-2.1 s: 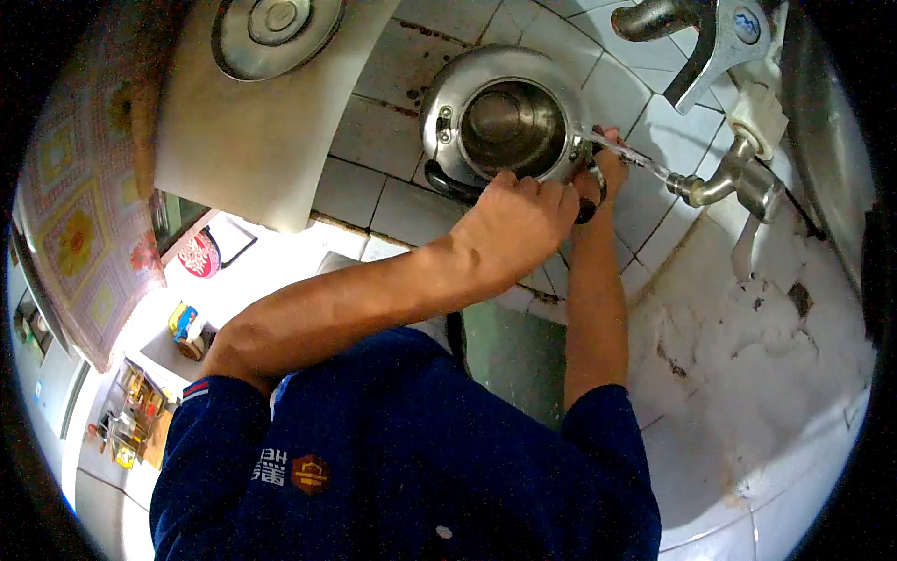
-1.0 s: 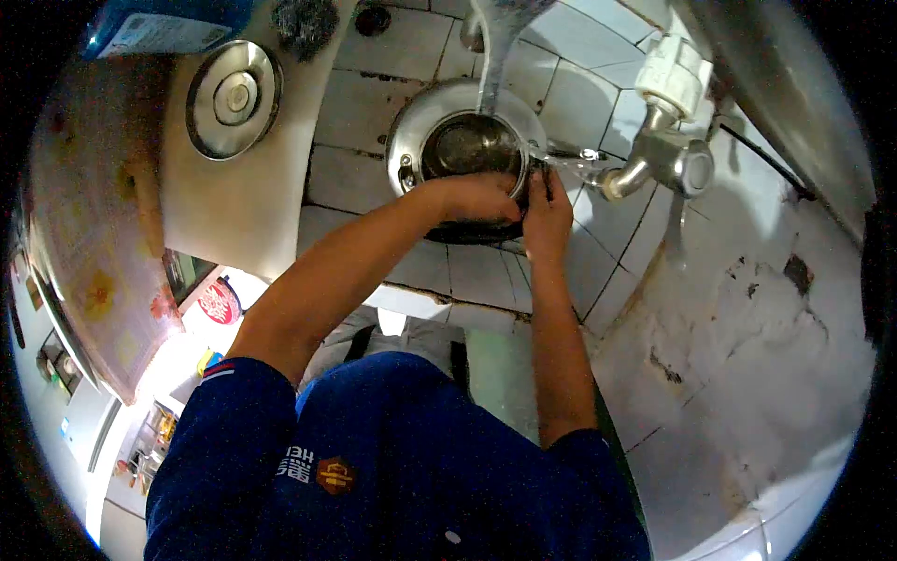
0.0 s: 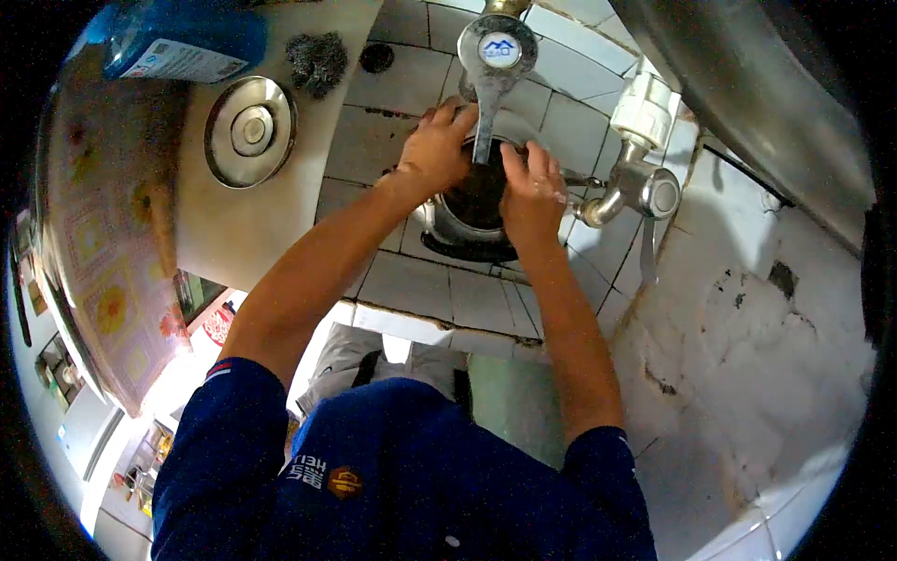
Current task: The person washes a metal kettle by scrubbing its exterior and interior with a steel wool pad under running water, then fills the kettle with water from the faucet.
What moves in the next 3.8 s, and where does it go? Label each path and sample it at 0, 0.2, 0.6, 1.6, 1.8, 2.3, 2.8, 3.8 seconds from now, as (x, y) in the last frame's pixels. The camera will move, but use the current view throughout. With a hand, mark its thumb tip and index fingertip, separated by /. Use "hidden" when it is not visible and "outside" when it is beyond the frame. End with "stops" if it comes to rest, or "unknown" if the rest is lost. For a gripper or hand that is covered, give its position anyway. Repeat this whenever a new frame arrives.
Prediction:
steel kettle with black handle: (479, 189) (484, 187) (494, 186) (519, 204) (523, 202) (526, 211) (529, 212) (542, 185)
left hand: (459, 146)/(479, 103) (474, 147)/(495, 107) (461, 138)/(460, 123) (528, 147)/(520, 117) (576, 262)/(581, 208) (511, 104)/(521, 114) (541, 157)/(551, 109) (432, 134)/(466, 140)
right hand: (519, 177)/(513, 146) (533, 171)/(534, 151) (428, 207)/(457, 198) (597, 239)/(580, 219) (598, 253)/(575, 236) (608, 259)/(589, 228) (613, 245)/(597, 228) (632, 236)/(612, 206)

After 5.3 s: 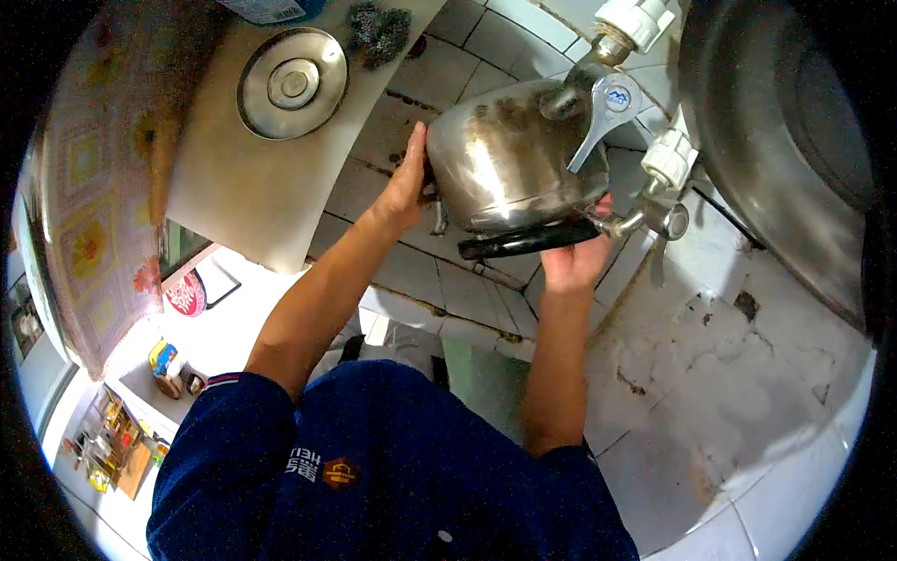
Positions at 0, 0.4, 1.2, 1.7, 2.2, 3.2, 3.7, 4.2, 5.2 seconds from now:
steel kettle with black handle: (517, 164) (519, 170) (537, 145) (550, 172) (536, 176) (523, 171) (514, 181) (514, 172) (526, 186)
left hand: (419, 127)/(451, 138) (420, 140)/(465, 141) (496, 149)/(437, 106) (544, 181)/(553, 128) (564, 163)/(580, 126) (477, 266)/(474, 260) (487, 279)/(485, 271) (476, 229)/(505, 257) (528, 202)/(546, 208)
right hand: (606, 194)/(591, 171) (593, 205)/(578, 188) (502, 224)/(518, 198) (484, 245)/(503, 223) (500, 250)/(499, 243) (517, 245)/(538, 213) (551, 223)/(554, 208) (542, 195)/(529, 185) (558, 231)/(540, 209)

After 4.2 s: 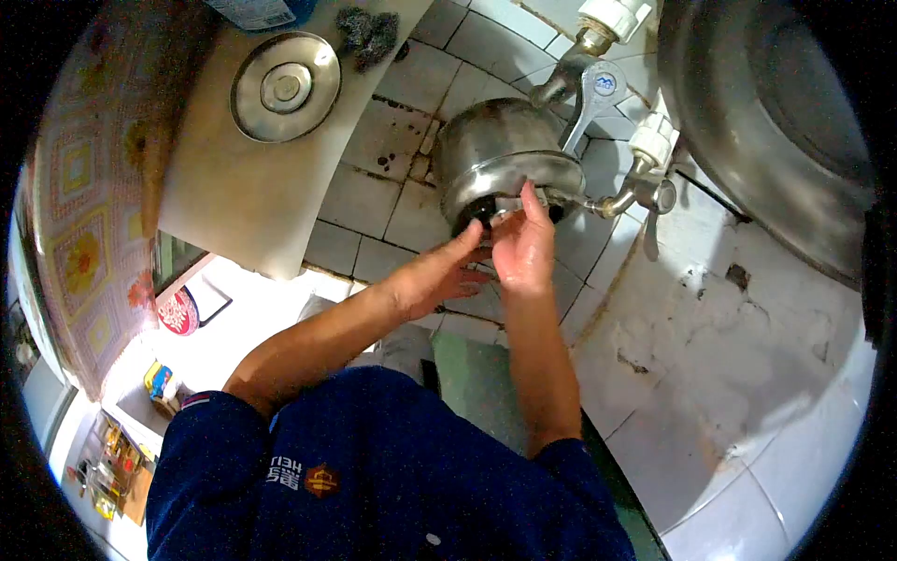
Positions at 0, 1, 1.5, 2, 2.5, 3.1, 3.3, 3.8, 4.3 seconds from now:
steel kettle with black handle: (505, 165) (517, 179) (515, 193) (512, 193) (485, 179) (457, 205) (442, 205) (455, 183) (487, 200)
steel wool pad: (366, 35) (366, 35) (366, 35) (366, 35) (366, 35) (366, 35) (370, 37) (533, 237) (539, 244)
left hand: (472, 222)/(501, 249) (520, 193)/(538, 198) (535, 211)/(544, 213) (506, 179)/(538, 193) (482, 149)/(503, 162) (495, 202)/(470, 182) (492, 211)/(464, 184) (467, 190)/(445, 166) (455, 167)/(460, 167)
right hand: (533, 186)/(519, 177) (550, 220)/(531, 201) (565, 249)/(546, 220) (553, 261)/(532, 233) (581, 250)/(590, 241) (387, 56)/(389, 1) (374, 64)/(373, 23) (515, 243)/(545, 239) (524, 262)/(547, 241)

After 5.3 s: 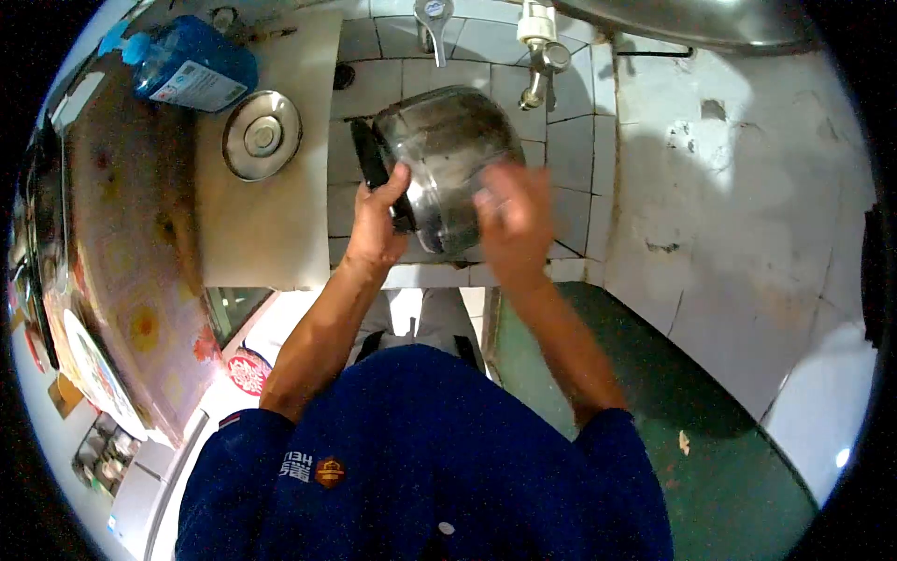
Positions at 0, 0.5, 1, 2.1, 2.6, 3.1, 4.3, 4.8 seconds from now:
steel kettle with black handle: (443, 168) (422, 189) (403, 190) (402, 196) (403, 196) (403, 191) (404, 186) (412, 164)
steel wool pad: (493, 194) (585, 235) (456, 176) (443, 195) (443, 199) (430, 205) (467, 167) (576, 197)
left hand: (397, 164)/(413, 155) (340, 174)/(368, 169) (339, 186)/(369, 176) (339, 189)/(377, 179) (341, 176)/(377, 166) (340, 183)/(377, 173) (352, 178)/(382, 174) (324, 180)/(357, 168)
right hand: (476, 207)/(478, 183) (563, 235)/(593, 215) (458, 178)/(468, 157) (432, 206)/(437, 181) (449, 170)/(462, 147) (443, 181)/(450, 158) (446, 170)/(452, 151) (557, 194)/(576, 182)

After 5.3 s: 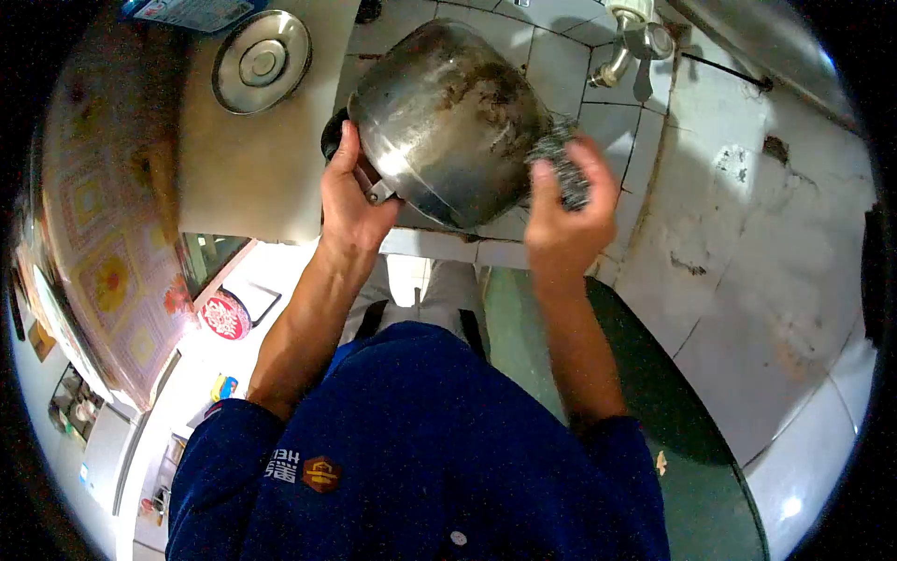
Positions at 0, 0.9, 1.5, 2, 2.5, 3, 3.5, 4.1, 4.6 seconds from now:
steel kettle with black handle: (446, 123) (474, 123) (463, 129) (468, 135) (479, 117) (478, 122) (478, 111) (468, 119) (469, 116)
steel wool pad: (561, 164) (570, 202) (459, 131) (522, 195) (551, 158) (553, 156) (503, 150) (533, 143) (557, 125)
left hand: (341, 124)/(378, 117) (347, 123)/(377, 119) (380, 119)/(420, 110) (391, 119)/(426, 112) (386, 103)/(423, 99) (377, 114)/(405, 113) (373, 113)/(406, 103) (371, 119)/(402, 109) (380, 132)/(415, 122)
right hand: (543, 167)/(561, 155) (553, 209)/(581, 194) (459, 137)/(461, 119) (501, 198)/(509, 190) (515, 182)/(526, 176) (555, 156)/(568, 150) (524, 166)/(533, 158) (550, 147)/(560, 142) (538, 141)/(551, 131)

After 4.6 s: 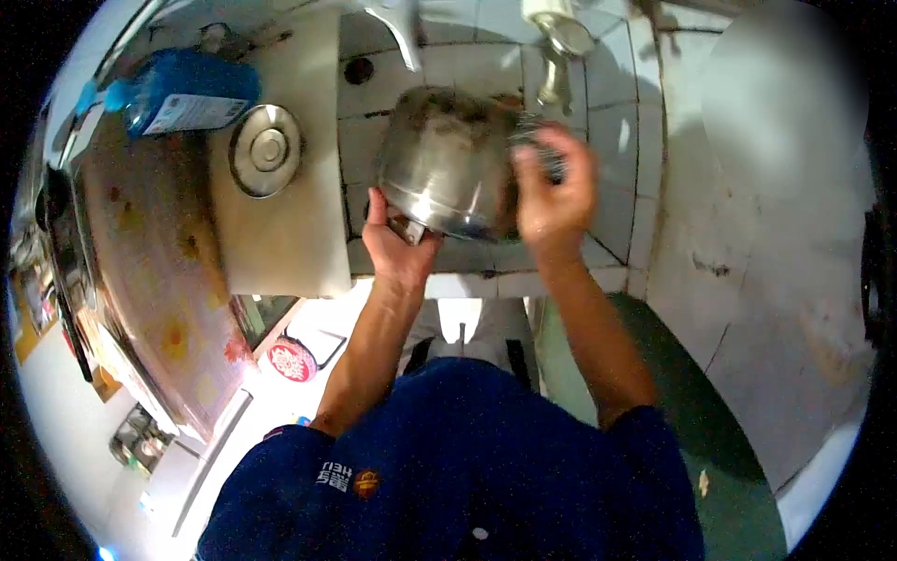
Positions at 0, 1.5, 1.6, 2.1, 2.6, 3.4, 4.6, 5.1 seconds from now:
steel kettle with black handle: (453, 163) (436, 155) (447, 148) (485, 120) (481, 126) (490, 128) (487, 129) (490, 141)
steel wool pad: (540, 150) (277, 39) (277, 39) (277, 39) hidden hidden hidden hidden
plain metal faucet lever: (564, 89) (564, 89) (564, 89) (580, 78) (598, 78) (661, 118) (687, 79) (678, 67)
left hand: (375, 197)/(406, 179) (460, 154)/(446, 152) (459, 130)/(460, 132) (531, 112)/(524, 116) (528, 169)/(516, 143) (462, 137)/(439, 108) (457, 145)/(437, 107) (462, 157)/(439, 121)
right hand: (507, 177)/(517, 164) (544, 174)/(556, 148) (569, 160)/(590, 133) (569, 95)/(575, 75) (587, 99)/(580, 73) (511, 129)/(510, 117) (630, 60)/(637, 59) (623, 72)/(630, 77)

